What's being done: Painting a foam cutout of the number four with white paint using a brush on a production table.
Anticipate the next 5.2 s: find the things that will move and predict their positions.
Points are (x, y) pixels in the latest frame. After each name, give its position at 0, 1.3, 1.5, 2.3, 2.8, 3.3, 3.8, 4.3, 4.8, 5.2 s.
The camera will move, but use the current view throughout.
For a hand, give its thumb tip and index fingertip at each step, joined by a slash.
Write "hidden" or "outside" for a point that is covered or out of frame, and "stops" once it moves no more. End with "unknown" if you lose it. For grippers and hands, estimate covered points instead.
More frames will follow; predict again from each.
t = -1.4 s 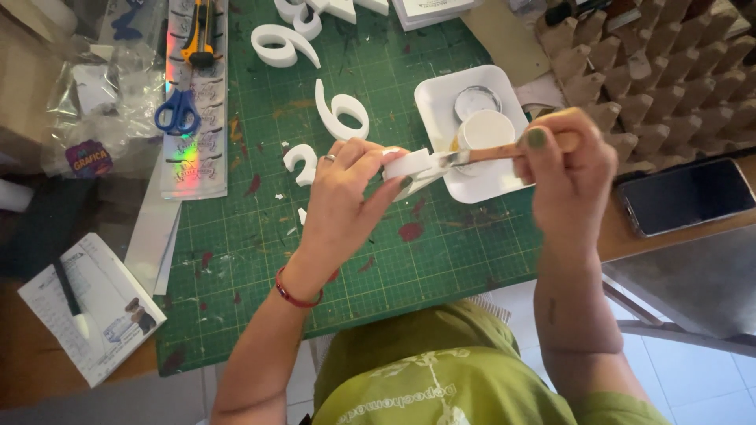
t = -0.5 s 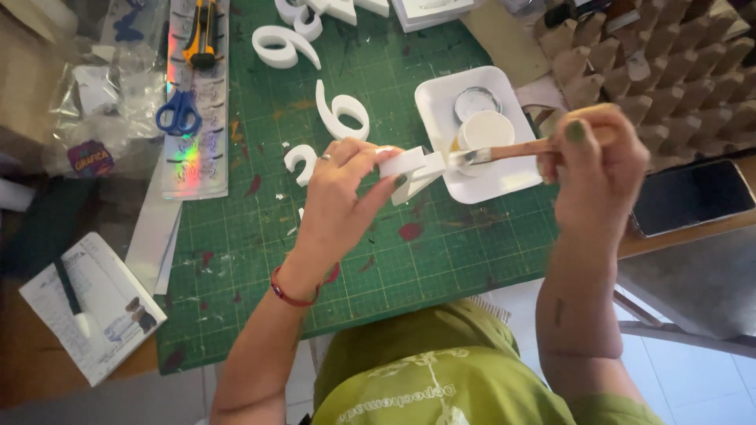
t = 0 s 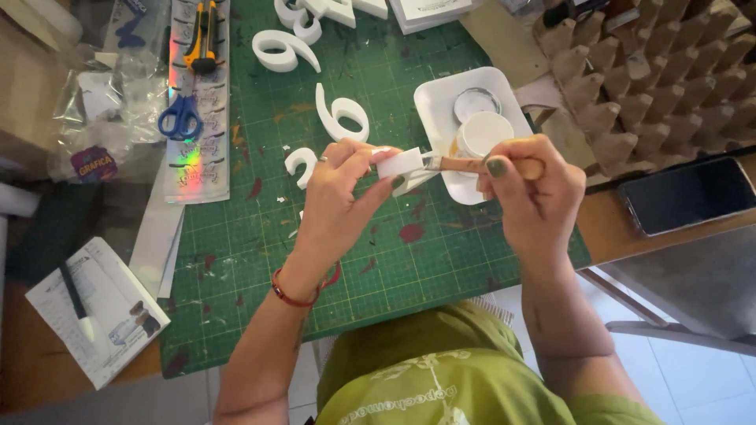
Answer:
left hand: (398, 176)/(393, 155) (394, 173)/(387, 148) (383, 166)/(379, 141) (378, 155)/(361, 134) (374, 157)/(356, 139) (373, 156)/(354, 141) (377, 160)/(361, 148) (375, 160)/(358, 153) (378, 163)/(362, 157) (374, 155)/(370, 158)
right hand: (490, 152)/(487, 166) (506, 160)/(504, 177) (542, 171)/(525, 174) (452, 195)/(446, 193) (448, 194)/(437, 192) (467, 202)/(452, 201) (451, 199)/(437, 197) (460, 213)/(444, 208) (459, 204)/(443, 200) (511, 223)/(498, 214)

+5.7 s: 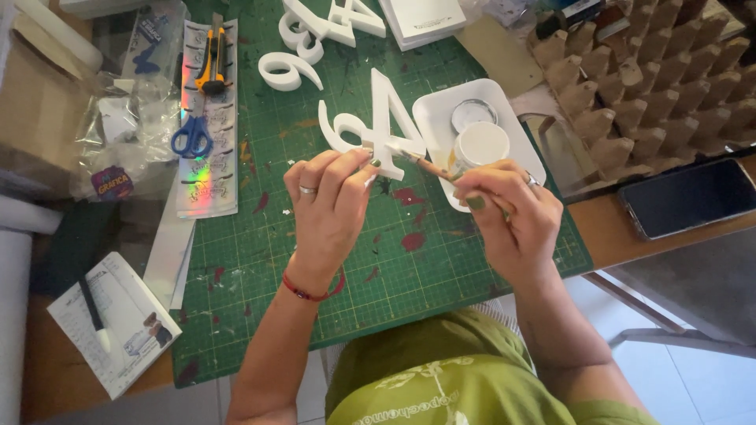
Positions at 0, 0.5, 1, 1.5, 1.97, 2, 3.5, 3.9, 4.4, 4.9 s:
left hand: (372, 163)/(374, 166) (378, 171)/(382, 173) (378, 172)/(385, 174) (386, 171)/(385, 183) (379, 167)/(380, 181) (379, 167)/(380, 181) (377, 170)/(361, 155) (374, 168)/(357, 154) (365, 167)/(350, 153) (352, 154)/(340, 144)
right hand: (477, 189)/(463, 187) (493, 140)/(479, 144) (513, 135)/(496, 138) (462, 88)/(455, 93) (492, 138)/(489, 138) (495, 144)/(493, 143) (469, 223)/(451, 229) (455, 221)/(447, 227) (468, 212)/(454, 216) (481, 218)/(477, 217)

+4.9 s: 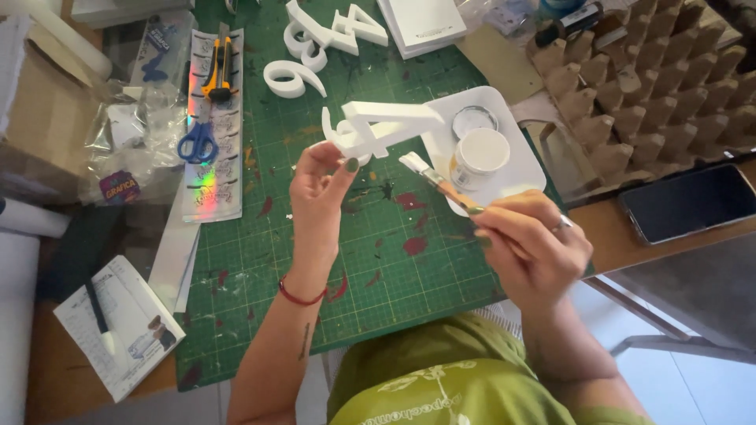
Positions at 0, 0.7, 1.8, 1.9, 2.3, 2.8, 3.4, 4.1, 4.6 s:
left hand: (356, 159)/(344, 148) (372, 165)/(364, 162) (389, 174)/(372, 173) (388, 175)/(370, 175) (377, 169)/(360, 171) (366, 162)/(366, 161) (364, 166)/(380, 179) (373, 167)/(378, 175) (368, 169)/(369, 174)
right hand: (483, 221)/(479, 221) (474, 185)/(467, 185) (434, 164)/(426, 164) (433, 165)/(427, 164) (454, 185)/(446, 185) (476, 185)/(475, 183) (476, 176)/(476, 172) (469, 181)/(467, 175) (484, 179)/(485, 170)

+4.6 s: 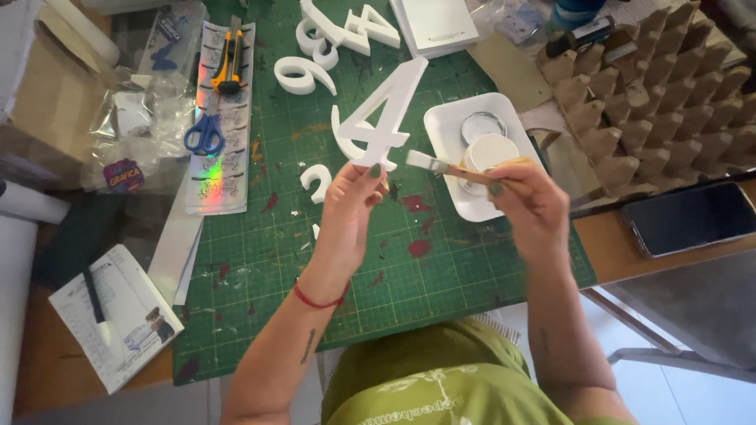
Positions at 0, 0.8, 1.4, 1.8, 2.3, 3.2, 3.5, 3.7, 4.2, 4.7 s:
left hand: (380, 169)/(380, 174) (393, 174)/(381, 180) (396, 179)/(381, 184) (395, 182)/(383, 185) (397, 180)/(382, 184) (395, 177)/(388, 170) (389, 177)/(384, 167) (382, 177)/(375, 161) (374, 176)/(370, 159) (377, 171)/(370, 155)
right hand: (493, 185)/(494, 176) (511, 131)/(511, 132) (478, 157)/(458, 166) (492, 156)/(476, 156) (497, 149)/(499, 150) (479, 144)/(472, 151) (470, 149)/(463, 157) (502, 140)/(493, 148) (490, 145)/(483, 152) (491, 143)/(488, 151)

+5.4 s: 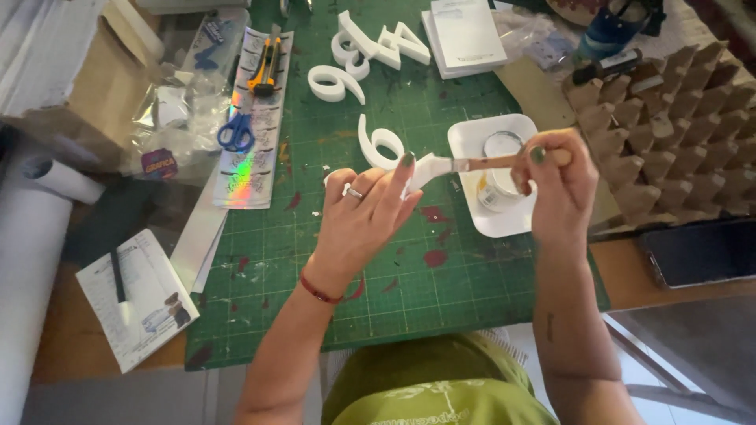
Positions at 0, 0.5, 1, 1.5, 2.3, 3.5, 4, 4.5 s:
left hand: (415, 191)/(412, 159) (418, 195)/(403, 161) (420, 193)/(403, 157) (416, 191)/(384, 143) (407, 187)/(375, 125) (399, 181)/(388, 132) (396, 177)/(378, 129) (403, 180)/(379, 126)
right hand: (535, 144)/(531, 154) (534, 143)/(526, 148) (533, 147)/(529, 151) (580, 143)/(572, 141) (559, 160)/(547, 167) (560, 153)/(551, 157) (588, 170)/(574, 176) (561, 162)/(553, 174)

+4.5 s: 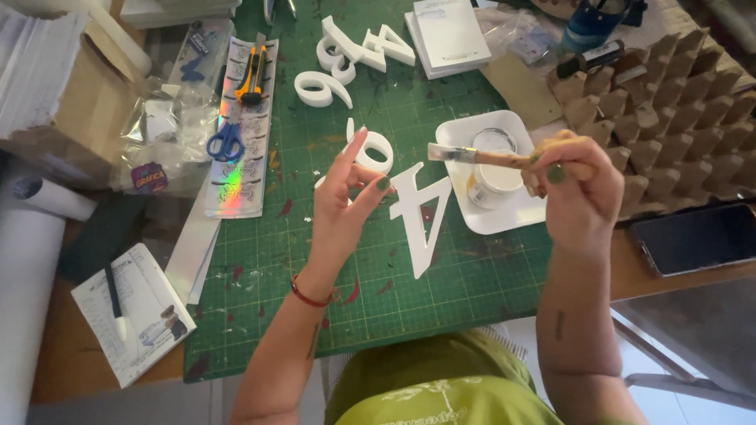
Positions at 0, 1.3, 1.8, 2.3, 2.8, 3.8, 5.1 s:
left hand: (388, 182)/(362, 130) (396, 202)/(379, 137) (402, 211)/(387, 140) (397, 197)/(363, 139) (404, 198)/(384, 162) (408, 204)/(385, 168) (400, 194)/(351, 125)
right hand: (544, 157)/(537, 169) (540, 167)/(534, 168) (521, 171)/(511, 171) (575, 143)/(567, 150) (510, 153)/(504, 160) (512, 152)/(507, 155) (448, 184)/(442, 164)

